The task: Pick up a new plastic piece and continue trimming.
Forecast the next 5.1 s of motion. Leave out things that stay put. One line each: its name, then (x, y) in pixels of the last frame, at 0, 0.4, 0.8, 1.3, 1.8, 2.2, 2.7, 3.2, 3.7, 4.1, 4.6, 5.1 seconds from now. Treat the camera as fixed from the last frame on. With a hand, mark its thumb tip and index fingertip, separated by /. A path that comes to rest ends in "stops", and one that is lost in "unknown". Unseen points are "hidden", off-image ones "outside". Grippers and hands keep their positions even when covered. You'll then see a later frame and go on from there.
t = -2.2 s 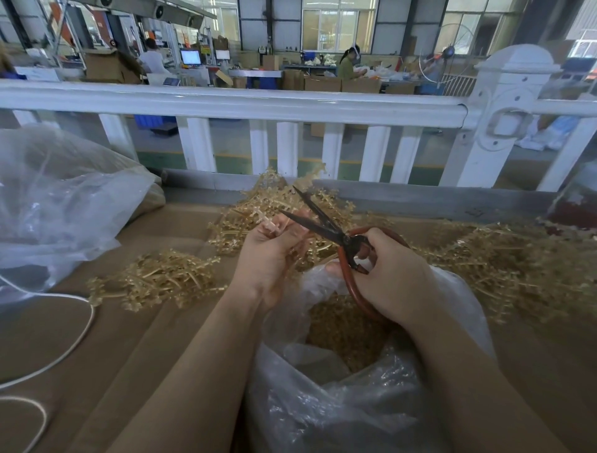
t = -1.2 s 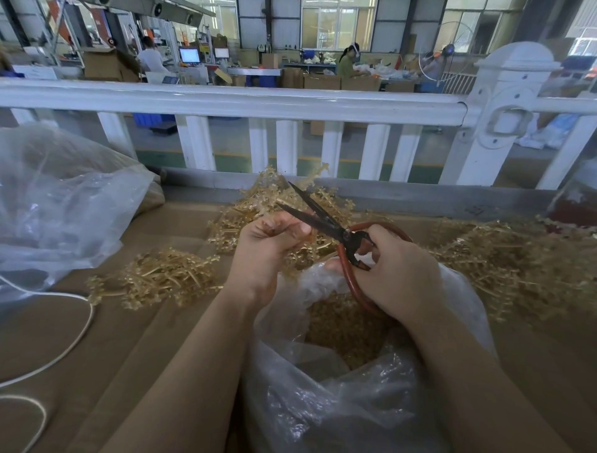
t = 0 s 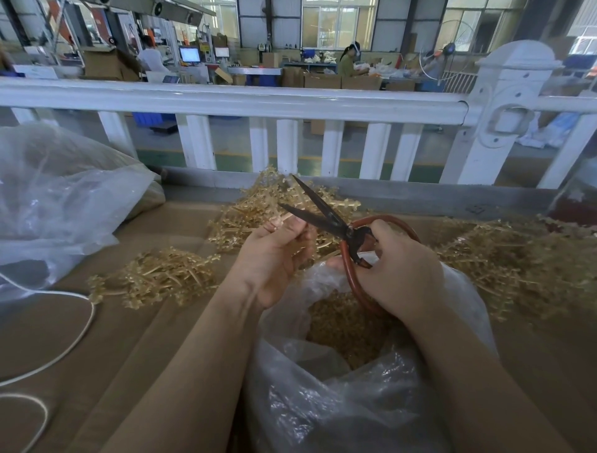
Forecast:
red-handled scissors: (350, 235) (348, 234) (348, 234) (347, 226) (349, 223) (343, 236) stops
gold plastic sprig: (310, 209) (313, 208) (314, 207) (325, 218) (334, 228) (316, 228) (309, 224) (311, 224) (311, 221) (311, 219) (310, 224) (314, 223)
left hand: (308, 221)/(310, 225) (310, 218)/(311, 222) (311, 217)/(313, 224) (330, 236)/(331, 228) (331, 235)/(334, 228) (315, 224)/(317, 235) (306, 223)/(304, 227) (309, 224)/(308, 227) (312, 226)/(310, 222) (294, 212)/(302, 212) (285, 211)/(296, 224) (301, 213)/(316, 224)
right hand: (327, 258)/(358, 242) (329, 250)/(358, 245) (331, 255)/(363, 257) (330, 247)/(338, 251) (333, 251)/(339, 250) (318, 259)/(344, 246) (323, 259)/(353, 246) (322, 259)/(350, 249) (321, 258)/(348, 246) (324, 258)/(348, 241) (333, 256)/(356, 257) (330, 255)/(361, 264)

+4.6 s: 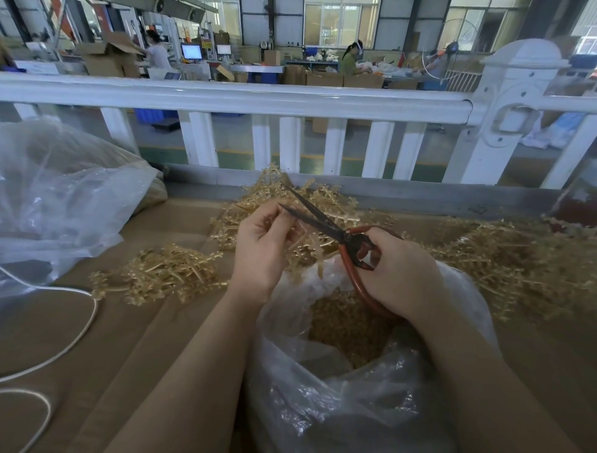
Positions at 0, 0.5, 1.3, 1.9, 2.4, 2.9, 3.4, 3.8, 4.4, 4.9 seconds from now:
red-handled scissors: (348, 239) (347, 238) (351, 220) (364, 221) (385, 205) (348, 235) stops
gold plastic sprig: (313, 222) (318, 222) (335, 224) (337, 227) (282, 183) (294, 195) (289, 197) (293, 196) (292, 195) (286, 194)
left hand: (289, 209)/(299, 222) (305, 212)/(320, 222) (311, 212)/(325, 213) (319, 211)/(331, 227) (274, 191)/(294, 193) (301, 205)/(309, 206) (309, 217)/(309, 208) stops
right hand: (336, 254)/(359, 256) (333, 254)/(364, 263) (331, 244)/(338, 244) (343, 254)/(345, 253) (364, 225)/(360, 229) (326, 259)/(342, 250) (324, 258)/(347, 243) (329, 255)/(354, 243) stops

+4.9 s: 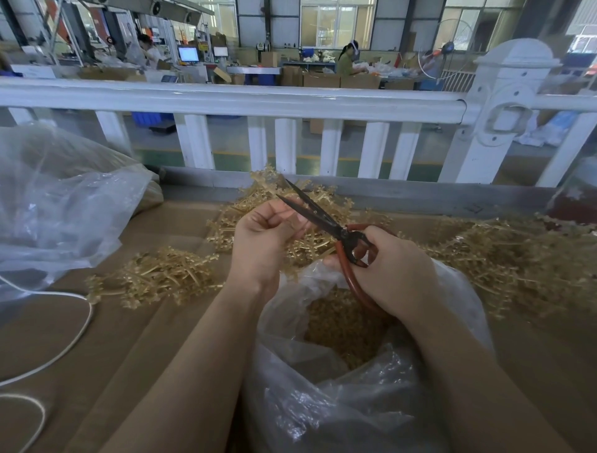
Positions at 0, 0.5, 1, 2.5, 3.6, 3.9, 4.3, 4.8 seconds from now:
red-handled scissors: (345, 236) (347, 235) (347, 236) (352, 214) (351, 226) (347, 233) stops
gold plastic sprig: (282, 194) (283, 194) (284, 195) (329, 237) (328, 196) (304, 210) stops
left hand: (304, 220)/(303, 210) (307, 225)/(309, 216) (309, 224)/(310, 218) (327, 227)/(327, 224) (307, 216)/(299, 210) (298, 215)/(297, 209) (296, 212)/(296, 203) (305, 220)/(305, 211)
right hand: (324, 254)/(352, 247) (325, 255)/(359, 252) (329, 258)/(355, 248) (339, 236)/(345, 242) (325, 248)/(348, 234) (323, 254)/(353, 237) (321, 256)/(353, 241) (331, 247)/(359, 240)

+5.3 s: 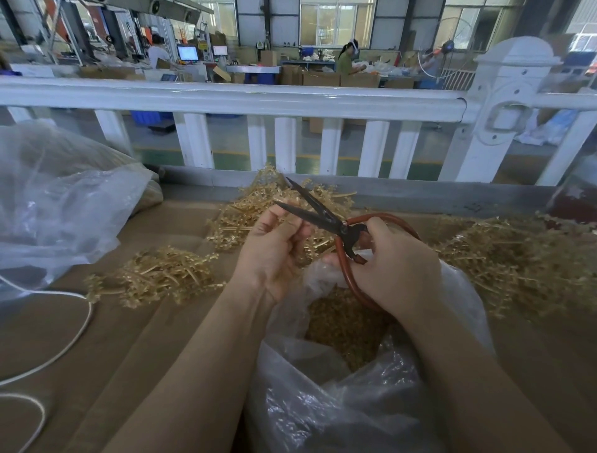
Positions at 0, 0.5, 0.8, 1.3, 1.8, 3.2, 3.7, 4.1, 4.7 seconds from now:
gold plastic sprig: (300, 210) (298, 210) (298, 209) (303, 202) (306, 210) (302, 209) (315, 212) stops
left hand: (301, 218)/(301, 209) (299, 218)/(302, 210) (298, 215)/(300, 207) (300, 210)/(305, 208) (305, 224)/(305, 220) (291, 215)/(301, 220) (291, 214)/(305, 219) (294, 217)/(306, 226) (297, 205)/(315, 219)
right hand: (328, 248)/(360, 240) (321, 253)/(352, 236) (321, 254)/(354, 240) (324, 251)/(365, 251) (325, 252)/(354, 242) (321, 256)/(347, 243) (323, 254)/(350, 245) (319, 261)/(341, 244) (320, 261)/(351, 262)

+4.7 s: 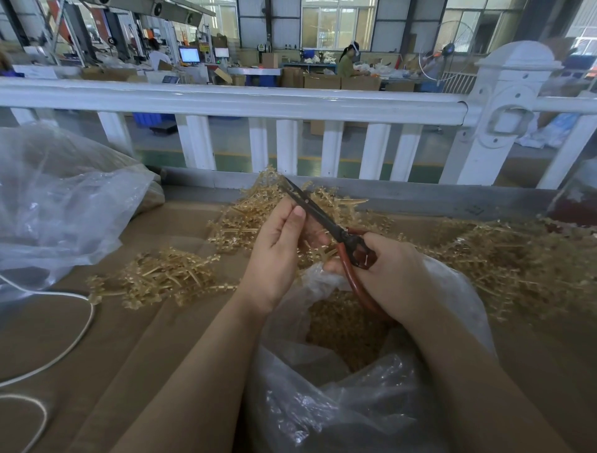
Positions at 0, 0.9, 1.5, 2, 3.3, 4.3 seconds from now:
red-handled scissors: (346, 239) (370, 208) (391, 199) (368, 205) (346, 240) (347, 241)
gold plastic sprig: (319, 217) (323, 229) (351, 233) (335, 221) (279, 195) (275, 198)
left hand: (299, 208)/(316, 222) (278, 206)/(297, 224) (351, 263)/(349, 255) (343, 251)/(326, 242) (307, 229)/(294, 222) (311, 233)/(301, 225)
right hand: (321, 263)/(352, 265) (342, 231)/(347, 238) (360, 223)/(363, 225) (338, 232)/(349, 229) (323, 266)/(348, 247) (329, 261)/(354, 246)

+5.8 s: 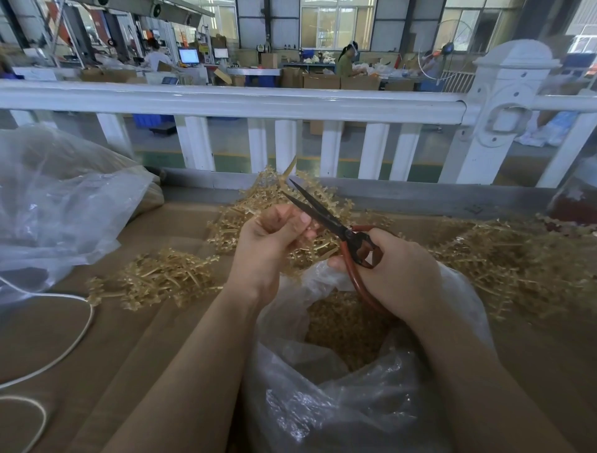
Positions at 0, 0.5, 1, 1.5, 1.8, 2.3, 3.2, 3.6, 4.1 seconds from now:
red-handled scissors: (350, 236) (348, 237) (349, 238) (353, 230) (359, 213) (354, 220) (346, 240) stops
gold plastic sprig: (285, 196) (281, 194) (281, 193) (313, 229) (332, 225) (327, 239) (298, 224) (301, 226) (303, 222)
left hand: (309, 220)/(309, 222) (305, 221)/(313, 219) (305, 218)/(313, 211) (310, 224)/(311, 226) (338, 244)/(338, 242) (330, 231)/(333, 234) (299, 222)/(304, 228) (302, 226)/(312, 233) (308, 223)/(313, 219)
right hand: (331, 258)/(355, 250) (331, 252)/(357, 247) (328, 256)/(362, 255) (332, 249)/(355, 260) (336, 236)/(347, 245) (336, 249)/(345, 249) (326, 258)/(348, 241) (328, 257)/(354, 247) (335, 256)/(356, 249)

